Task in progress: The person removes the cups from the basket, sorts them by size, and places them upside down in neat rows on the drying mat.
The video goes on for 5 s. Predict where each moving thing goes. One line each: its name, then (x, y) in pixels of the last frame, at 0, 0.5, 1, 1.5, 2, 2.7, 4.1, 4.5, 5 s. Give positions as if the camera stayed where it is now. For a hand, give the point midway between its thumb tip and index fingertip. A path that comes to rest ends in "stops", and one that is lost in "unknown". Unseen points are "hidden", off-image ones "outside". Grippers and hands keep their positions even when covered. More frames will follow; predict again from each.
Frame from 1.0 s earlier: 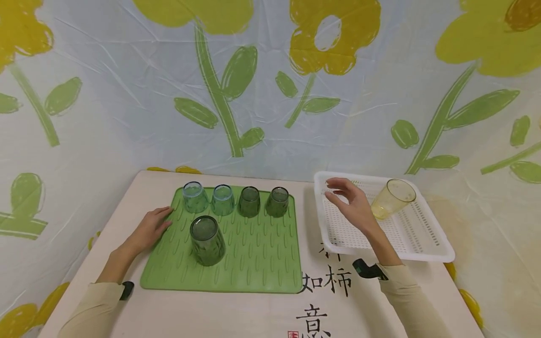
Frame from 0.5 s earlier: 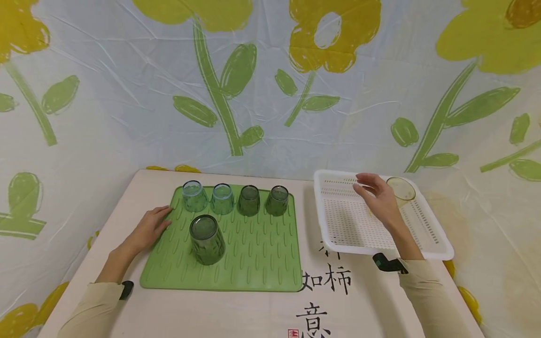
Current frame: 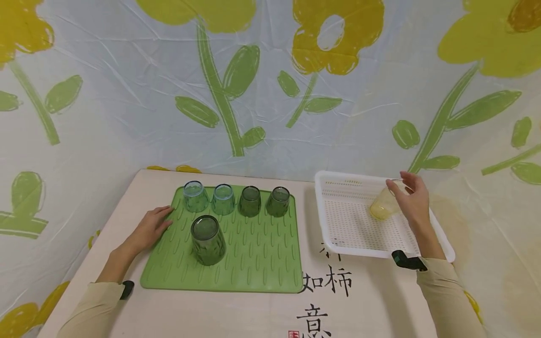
tall yellow translucent cup: (391, 200) (391, 200) (393, 199) (395, 199) (397, 201) (387, 200) (334, 203) (312, 206) (290, 209)
left hand: (171, 216) (171, 216) (171, 215) (171, 215) (171, 215) (174, 208) (218, 192) (248, 199) (274, 203)
right hand: (398, 177) (407, 185) unknown

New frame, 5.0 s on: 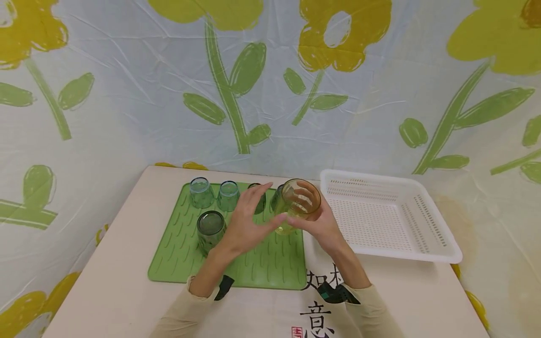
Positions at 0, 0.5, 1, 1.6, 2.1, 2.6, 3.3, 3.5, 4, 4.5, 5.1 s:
tall yellow translucent cup: (295, 205) (284, 205) (279, 204) (280, 217) (282, 217) (274, 222) (272, 230) (272, 231) stops
left hand: (279, 199) (290, 203) (285, 203) (276, 219) (277, 227) (275, 228) (274, 234) (273, 235) (270, 234) (267, 226) (247, 212)
right hand: (294, 200) (283, 207) (275, 217) (298, 206) (290, 202) (270, 218) (268, 226) (269, 227) (272, 227) (287, 215) (325, 208)

